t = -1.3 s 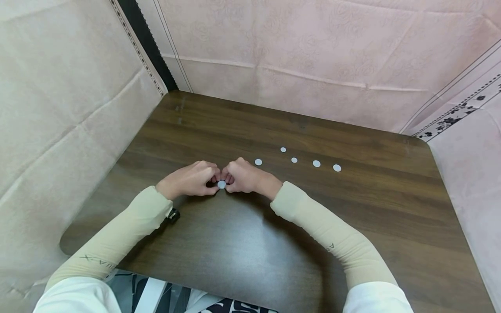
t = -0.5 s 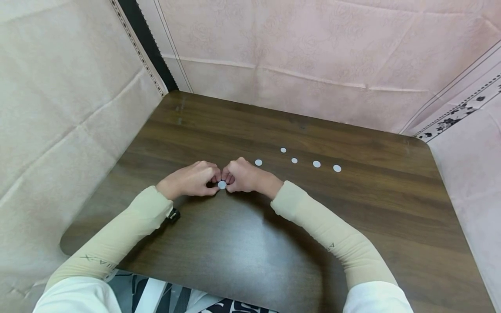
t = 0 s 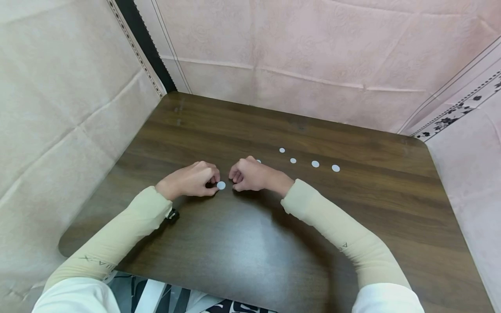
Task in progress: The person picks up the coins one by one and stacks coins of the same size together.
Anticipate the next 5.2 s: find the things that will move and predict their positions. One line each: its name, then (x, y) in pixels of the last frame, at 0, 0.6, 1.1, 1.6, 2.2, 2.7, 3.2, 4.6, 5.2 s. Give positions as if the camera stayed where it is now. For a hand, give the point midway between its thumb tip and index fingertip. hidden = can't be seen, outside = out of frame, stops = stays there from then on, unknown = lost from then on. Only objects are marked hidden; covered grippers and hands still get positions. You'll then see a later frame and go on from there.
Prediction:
small silver coin: (293, 161) (293, 161) (293, 161) (292, 161) (292, 160) (292, 160) (291, 162) (256, 179) (246, 179)
right hand: (231, 183) (262, 174) (288, 161) (291, 162) (289, 163) (292, 163) (289, 166) (255, 180) (246, 181)

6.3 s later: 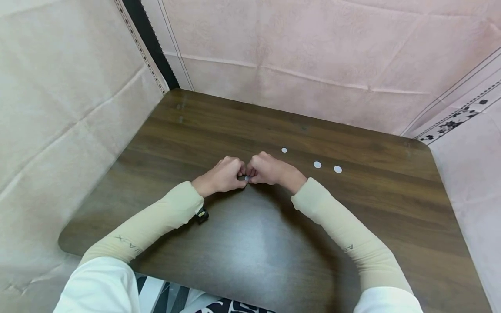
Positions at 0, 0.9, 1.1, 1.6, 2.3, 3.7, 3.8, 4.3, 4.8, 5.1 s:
small silver coin: (284, 150) (284, 150) (284, 150) (284, 150) (283, 150) (283, 151) (281, 152) (275, 160) (263, 171) (255, 176)
right hand: (247, 180) (249, 180) (252, 179) (273, 163) (283, 150) (282, 154) (281, 155) (275, 161) (262, 172) (254, 178)

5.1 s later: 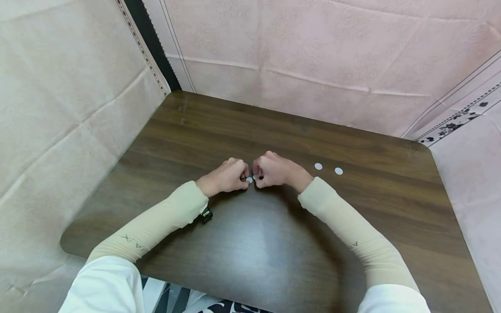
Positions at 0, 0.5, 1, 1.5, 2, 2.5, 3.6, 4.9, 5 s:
right hand: (256, 179) (250, 182) (250, 181) (251, 181) (251, 181) (251, 181) (251, 181) (273, 171) (279, 168)

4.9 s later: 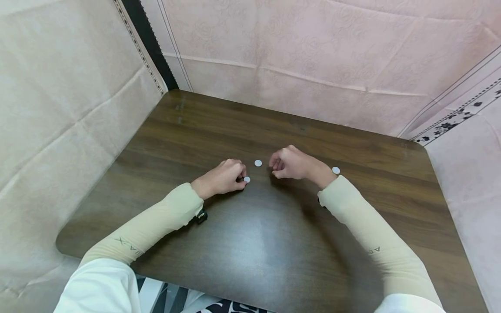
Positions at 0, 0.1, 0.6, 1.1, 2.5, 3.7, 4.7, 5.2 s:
medium silver coin: hidden hidden hidden (316, 165) (310, 165) (276, 179) (272, 180) (271, 181)
left hand: (242, 182) (242, 181) (241, 182) (242, 182) (243, 183) (242, 183) (247, 178) (264, 182)
right hand: (271, 170) (276, 168) (302, 161) (314, 165) (310, 167) (275, 180) stops

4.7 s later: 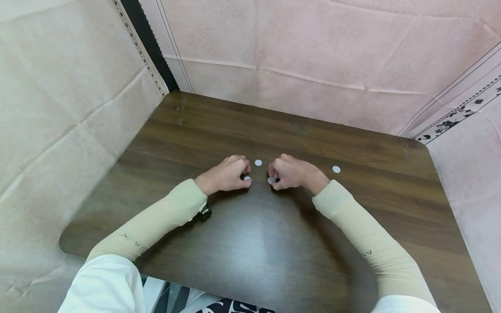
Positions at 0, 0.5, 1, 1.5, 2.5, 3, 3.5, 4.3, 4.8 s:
left hand: (247, 177) (263, 182) stops
right hand: (271, 181) (272, 182) (273, 182) (274, 180) (324, 166) (337, 169) (335, 172) (334, 171) (328, 169)

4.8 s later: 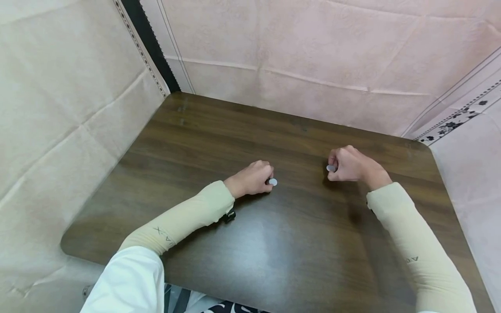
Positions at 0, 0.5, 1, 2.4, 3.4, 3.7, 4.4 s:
medium silver coin: (330, 169) (317, 168) (302, 172) (275, 181) stops
right hand: (331, 170) (317, 170) (302, 175) (274, 184) stops

